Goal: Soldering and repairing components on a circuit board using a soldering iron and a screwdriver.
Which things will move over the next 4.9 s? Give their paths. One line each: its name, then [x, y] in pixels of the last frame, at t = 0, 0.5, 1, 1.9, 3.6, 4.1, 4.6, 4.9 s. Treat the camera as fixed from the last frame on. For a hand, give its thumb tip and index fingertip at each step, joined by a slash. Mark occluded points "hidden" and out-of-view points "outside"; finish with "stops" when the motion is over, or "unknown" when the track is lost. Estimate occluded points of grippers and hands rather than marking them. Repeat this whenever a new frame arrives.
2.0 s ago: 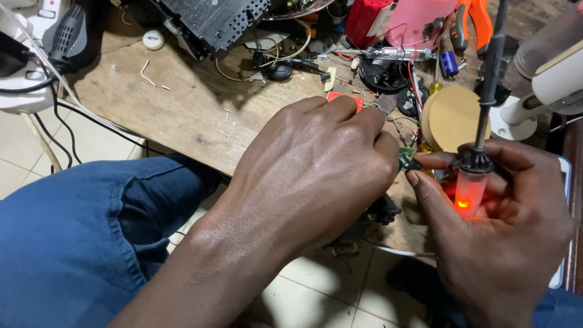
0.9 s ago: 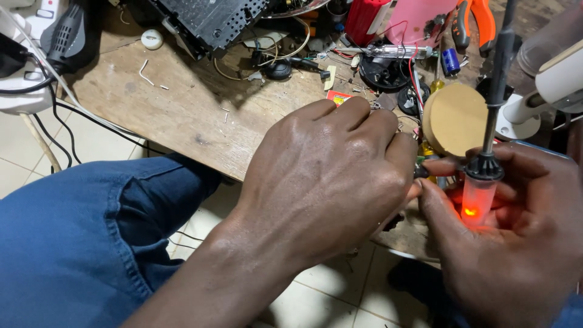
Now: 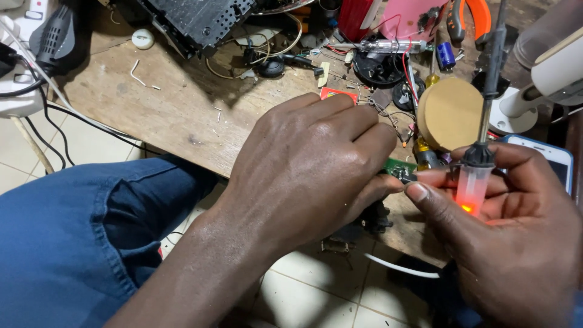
green circuit board: [395, 169] [393, 172] [393, 175] [397, 176] [388, 181] [386, 181] [390, 186] [403, 194]
soldering iron with glowing red handle: [478, 149] [479, 149] [477, 155] [484, 167] hidden hidden [556, 222] [482, 196]
left hand: [398, 189]/[367, 155] [405, 193]/[367, 157] [403, 195]/[372, 158] [409, 194]/[383, 171] [406, 203]/[384, 167] [403, 205]/[385, 169] [407, 211]/[387, 178] [416, 215]/[391, 194]
right hand: [413, 187]/[466, 157] [419, 189]/[456, 161] [416, 197]/[453, 164] [442, 206]/[463, 174] unknown

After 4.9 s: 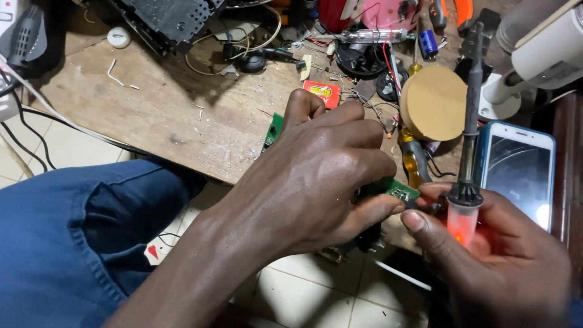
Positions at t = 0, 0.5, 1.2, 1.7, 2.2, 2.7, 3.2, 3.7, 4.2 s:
green circuit board: [387, 188] [389, 188] [392, 189] [396, 176] [398, 177] [400, 179] [402, 182] [400, 185] [395, 187]
soldering iron with glowing red handle: [465, 186] [469, 182] [470, 182] [470, 173] [471, 177] [476, 179] [481, 181] [484, 170] [480, 174]
left hand: [399, 208]/[374, 188] [400, 204]/[378, 187] [398, 202]/[378, 187] [395, 193]/[378, 168] [397, 197]/[376, 165] [400, 195]/[382, 171] [405, 197]/[387, 170] [410, 199]/[384, 173] [411, 200]/[388, 176]
right hand: [412, 216]/[428, 191] [411, 212]/[428, 193] [413, 211]/[429, 195] [415, 193]/[426, 187] [415, 190]/[427, 185] [415, 193]/[428, 190] [417, 192]/[431, 187] [420, 203]/[431, 195] [418, 206]/[426, 201]

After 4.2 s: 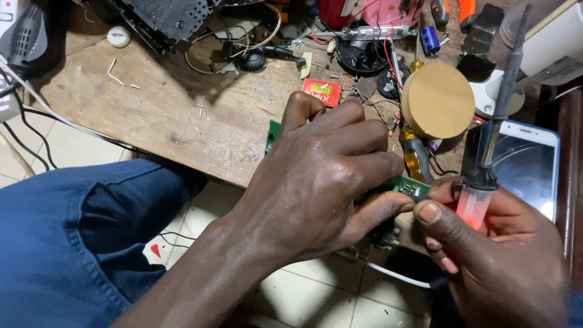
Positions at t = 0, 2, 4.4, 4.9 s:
green circuit board: [396, 185] [340, 164] [312, 188] [310, 198]
left hand: [412, 199]/[389, 174] [361, 180]/[336, 168] [376, 176]/[350, 160] [380, 177]/[363, 155]

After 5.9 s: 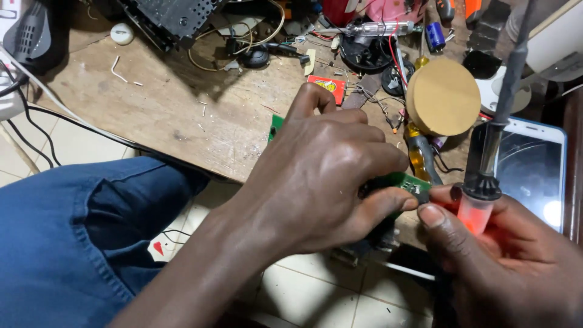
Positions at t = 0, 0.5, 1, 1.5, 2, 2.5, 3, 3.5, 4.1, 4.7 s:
green circuit board: [387, 184] [401, 184] [407, 185] [405, 186] [382, 211] [382, 212] [387, 212] [384, 212] [383, 193] [383, 195]
soldering iron with glowing red handle: [484, 179] [485, 166] [493, 169] [488, 166] [486, 159] [486, 159] [489, 160] [483, 159] [485, 161] [497, 163]
left hand: [409, 200]/[395, 176] [414, 194]/[390, 177] [415, 194]/[396, 178] [410, 196]/[394, 183] [414, 191]/[389, 169] [413, 189]/[381, 174] [411, 192]/[388, 175] [410, 195]/[392, 174] [415, 197]/[402, 171] [418, 192]/[409, 172]
right hand: [425, 210]/[437, 194] [426, 206]/[434, 192] [430, 208]/[440, 189] [428, 210]/[436, 190] [428, 195]/[433, 183] [431, 195]/[435, 182] [430, 195]/[436, 184] [431, 196]/[432, 188] [429, 200]/[435, 182] [434, 202]/[441, 186]

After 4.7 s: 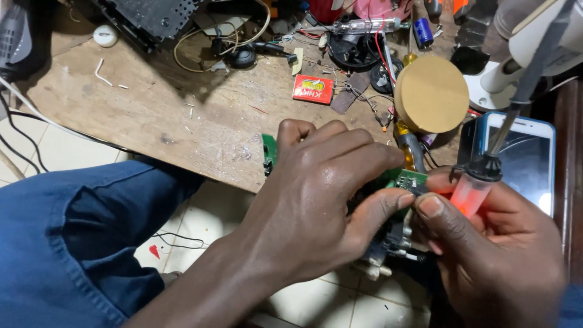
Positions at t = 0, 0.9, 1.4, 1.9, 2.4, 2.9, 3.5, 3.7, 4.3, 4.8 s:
green circuit board: [373, 196] [345, 267] [316, 272] [348, 266] [350, 269] [336, 210] [277, 183] [277, 177] [284, 165] [279, 147]
soldering iron with glowing red handle: [487, 161] [523, 181] [505, 185] [572, 187] [567, 181] [473, 84] [413, 181] [401, 187] [404, 187] [417, 201]
left hand: [406, 194]/[398, 173] [376, 181]/[388, 174] [407, 211]/[415, 210] [415, 223]/[429, 203] [398, 268]/[435, 203] [361, 151]/[367, 136] [299, 118]/[303, 105] [297, 112]/[299, 100] [301, 102]/[306, 86] [279, 93]/[298, 82]
right hand: [426, 201]/[433, 186] [438, 220]/[441, 185] [429, 224]/[436, 205] [444, 223]/[465, 216] [442, 226]/[459, 212] [387, 147]/[407, 134] [413, 208]/[414, 196] [404, 214]/[409, 196] [409, 213]/[408, 192] [425, 225]/[389, 220]

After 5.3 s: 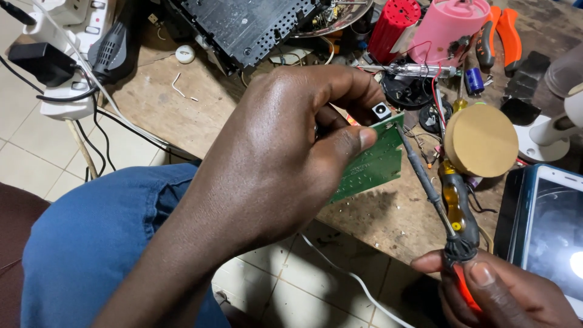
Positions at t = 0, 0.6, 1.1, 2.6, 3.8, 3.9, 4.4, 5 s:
green circuit board: [366, 164] [373, 154] [375, 151] [381, 158] [375, 153] [373, 153] [367, 154] [365, 156]
soldering iron with glowing red handle: [456, 243] [453, 247] [441, 247] [463, 258] [442, 251] [438, 250] [434, 243] [433, 246]
left hand: [367, 130]/[380, 117] [374, 132]/[391, 92] [355, 123]/[393, 105] [355, 132]/[404, 97] [347, 119]/[387, 123] [352, 119]/[378, 127] [366, 125]/[372, 128] [366, 128]/[380, 115]
right hand: [464, 267]/[419, 260] [460, 268]/[412, 275] [447, 275]/[403, 280] [466, 279]/[427, 292] [459, 271]/[409, 286] [456, 268]/[409, 286] [444, 257]/[412, 290] [445, 257]/[411, 294]

